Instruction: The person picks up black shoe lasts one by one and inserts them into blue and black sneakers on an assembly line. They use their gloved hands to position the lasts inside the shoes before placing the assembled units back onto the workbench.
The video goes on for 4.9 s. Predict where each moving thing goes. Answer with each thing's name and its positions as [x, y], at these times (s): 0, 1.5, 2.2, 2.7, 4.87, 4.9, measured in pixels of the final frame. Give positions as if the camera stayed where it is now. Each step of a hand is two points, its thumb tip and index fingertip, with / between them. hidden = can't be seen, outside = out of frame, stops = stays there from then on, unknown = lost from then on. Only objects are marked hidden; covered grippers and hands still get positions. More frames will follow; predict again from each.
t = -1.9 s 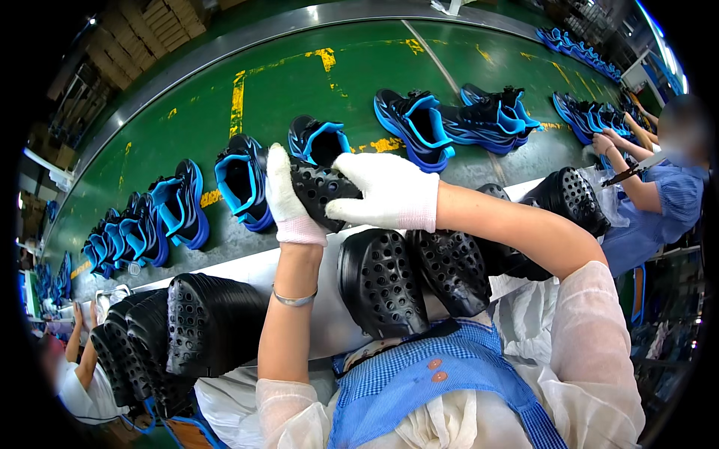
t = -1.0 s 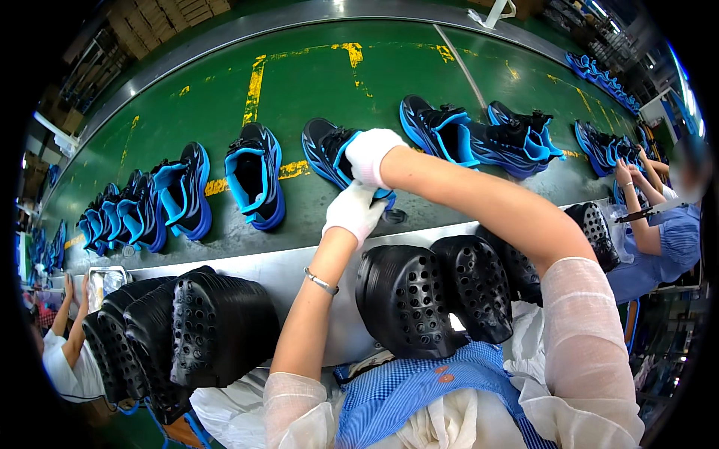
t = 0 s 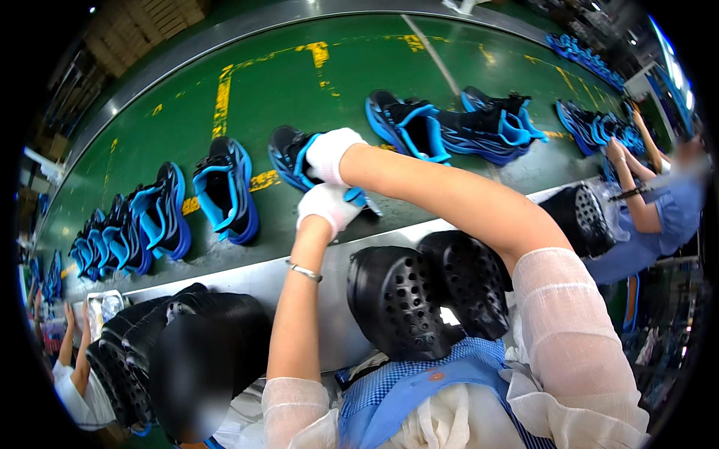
black perforated shoe last: [589, 218] [610, 215] [453, 162] [365, 179] hidden hidden
blue and black sneaker: [407, 128] [418, 140] [431, 198] [431, 198] [363, 155] [365, 155]
left hand: [361, 193]/[350, 195] [408, 173]/[414, 146] [411, 193]/[399, 138] [368, 194]/[375, 169] [396, 189]/[383, 197] [396, 189]/[383, 196]
right hand: [315, 173]/[321, 167] [616, 244]/[626, 235] [523, 206]/[533, 172] [420, 213]/[432, 184] [507, 121]/[517, 119] [510, 126]/[519, 123]

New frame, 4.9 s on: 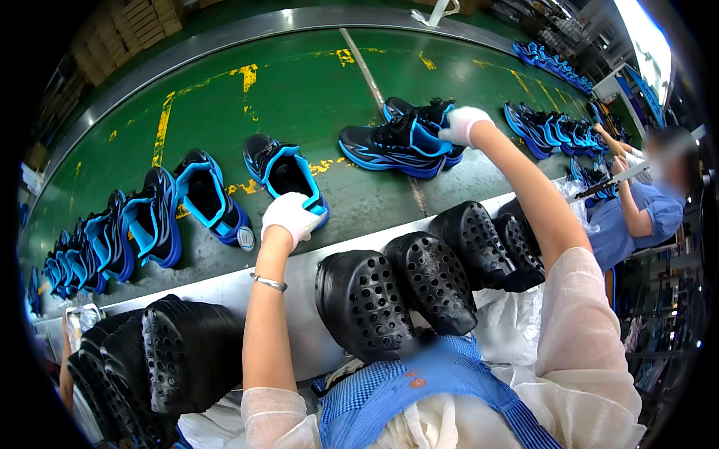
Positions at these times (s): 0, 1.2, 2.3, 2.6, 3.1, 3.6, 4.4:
black perforated shoe last: hidden [559, 215] [507, 193] [378, 209] [344, 197] [340, 163] hidden
blue and black sneaker: [285, 178] [284, 180] [266, 181] stops
blue and black sneaker: [395, 148] [395, 148] [395, 148] [395, 148] [395, 148] [327, 163] [321, 162]
blue and black sneaker: [427, 121] [382, 165] stops
left hand: [319, 211]/[308, 219] [299, 213]/[282, 186] [391, 174]/[383, 151] [341, 166]/[362, 150] [307, 164]/[311, 159] [365, 198]/[354, 186] [370, 203]/[354, 196]
right hand: [442, 135]/[455, 131] [580, 234]/[582, 219] [531, 242]/[540, 211] [427, 243]/[416, 195] [373, 215]/[387, 202] [361, 165]/[366, 161] [334, 172]/[330, 168]

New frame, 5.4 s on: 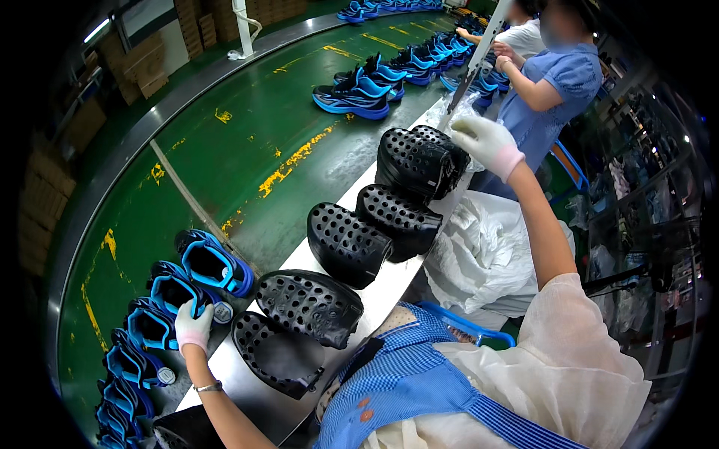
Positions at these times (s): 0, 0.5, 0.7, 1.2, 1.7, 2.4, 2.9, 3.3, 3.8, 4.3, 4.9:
black perforated shoe last: [440, 144] [439, 143] [444, 142] [284, 174] [185, 288] [218, 265] hidden hidden hidden hidden hidden
blue and black sneaker: [213, 264] [213, 264] [213, 264] [213, 264] [213, 264] [194, 266] [207, 249] [205, 247] [209, 243] stops
left hand: [209, 306]/[199, 306] [205, 307]/[191, 303] [205, 309]/[189, 302] [197, 295]/[175, 268] [177, 300]/[178, 277] [242, 279]/[232, 272] [257, 262]/[252, 265] [253, 262]/[251, 264] [259, 266]/[255, 258] [256, 259]/[249, 259] [256, 259]/[248, 252]
right hand: [456, 138]/[457, 132] [455, 162]/[457, 142] [459, 163]/[463, 143] [326, 197]/[319, 153] [220, 297]/[209, 264] [222, 255]/[236, 232] [217, 261]/[225, 243] [208, 255]/[217, 244] [213, 244]/[217, 236] [258, 199]/[265, 191] [310, 155]/[319, 155]

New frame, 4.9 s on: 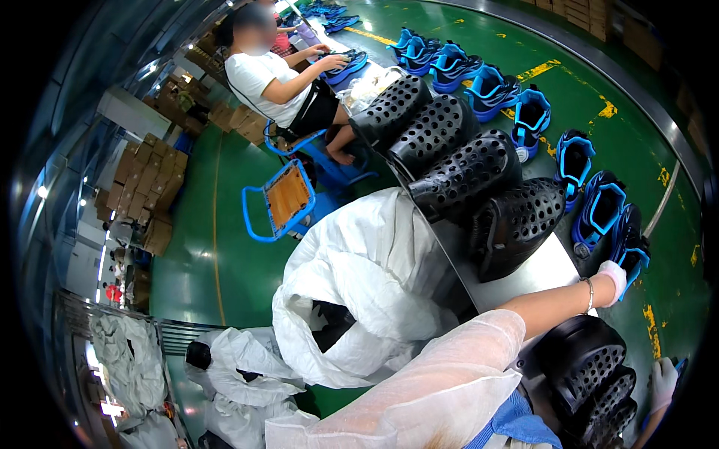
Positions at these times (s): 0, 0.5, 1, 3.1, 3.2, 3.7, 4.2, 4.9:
blue and black sneaker: [629, 247] [626, 253] [623, 256] [612, 219] [613, 218] [614, 217] [577, 186] [565, 184]
blue and black sneaker: hidden hidden hidden hidden hidden [646, 334] [647, 303] [648, 296]
blue and black sneaker: hidden hidden hidden hidden hidden [667, 332] [641, 338] [640, 323]
left hand: [607, 296]/[611, 286] [608, 293]/[607, 283] [607, 295]/[602, 283] [588, 260]/[589, 255] [588, 258]/[589, 254] [591, 252]/[591, 249] [580, 228]/[570, 219] [621, 315]/[631, 306]

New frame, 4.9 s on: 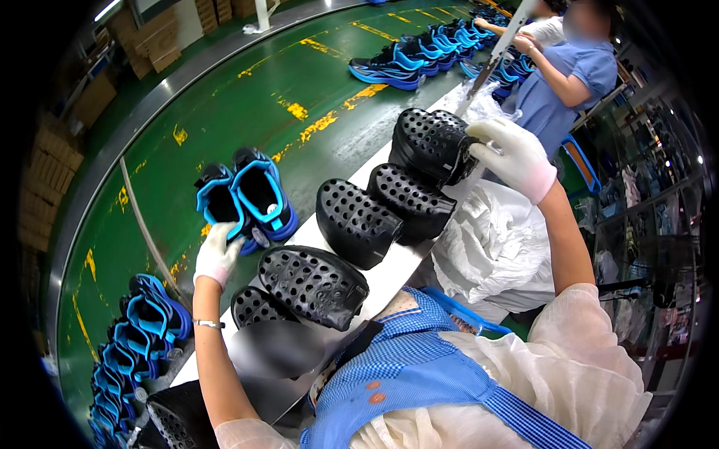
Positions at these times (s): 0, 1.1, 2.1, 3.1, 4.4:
black perforated shoe last: [434, 137] [365, 116] [218, 243] hidden hidden
black perforated shoe last: hidden hidden hidden [440, 133] [471, 122]
blue and black sneaker: [222, 205] [211, 242] [203, 238] [207, 236] [190, 254]
left hand: [242, 242]/[236, 226] [189, 252]/[182, 231] [237, 266]/[225, 255] [264, 255]/[253, 251] [214, 279]/[200, 277]
right hand: [477, 151]/[473, 136] [414, 139]/[404, 104] [231, 244]/[242, 219] [219, 238]/[214, 233] [486, 140]/[489, 122]

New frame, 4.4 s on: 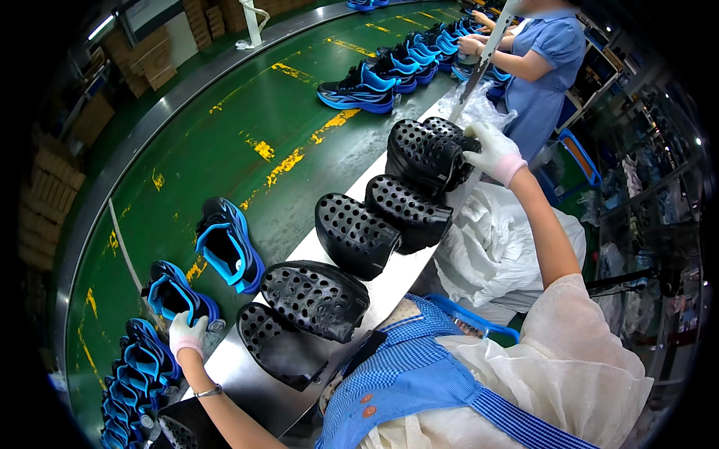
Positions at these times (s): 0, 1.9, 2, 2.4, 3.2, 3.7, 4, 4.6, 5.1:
black perforated shoe last: [452, 135] [244, 250] [244, 248] [227, 235] hidden hidden hidden hidden hidden
blue and black sneaker: [355, 92] [355, 92] [355, 92] [355, 92] [355, 92] [355, 92] [352, 99] [342, 116] [255, 209]
blue and black sneaker: hidden hidden hidden hidden hidden [369, 76] [375, 71] [370, 104] [287, 178]
left hand: [204, 317]/[192, 315] [251, 275]/[245, 265] [254, 271]/[248, 262] [267, 251]/[258, 248] [271, 254]/[266, 253] [266, 261]/[258, 274] [266, 266]/[252, 277] [267, 269]/[254, 279] [264, 260]/[252, 266]
right hand: [468, 153]/[471, 134] [242, 244]/[269, 220] [241, 242]/[269, 218] [232, 235]/[242, 224] [229, 246]/[227, 241] [264, 157]/[274, 154] [380, 77]/[384, 75] [355, 104]/[357, 98] [268, 181]/[271, 175]

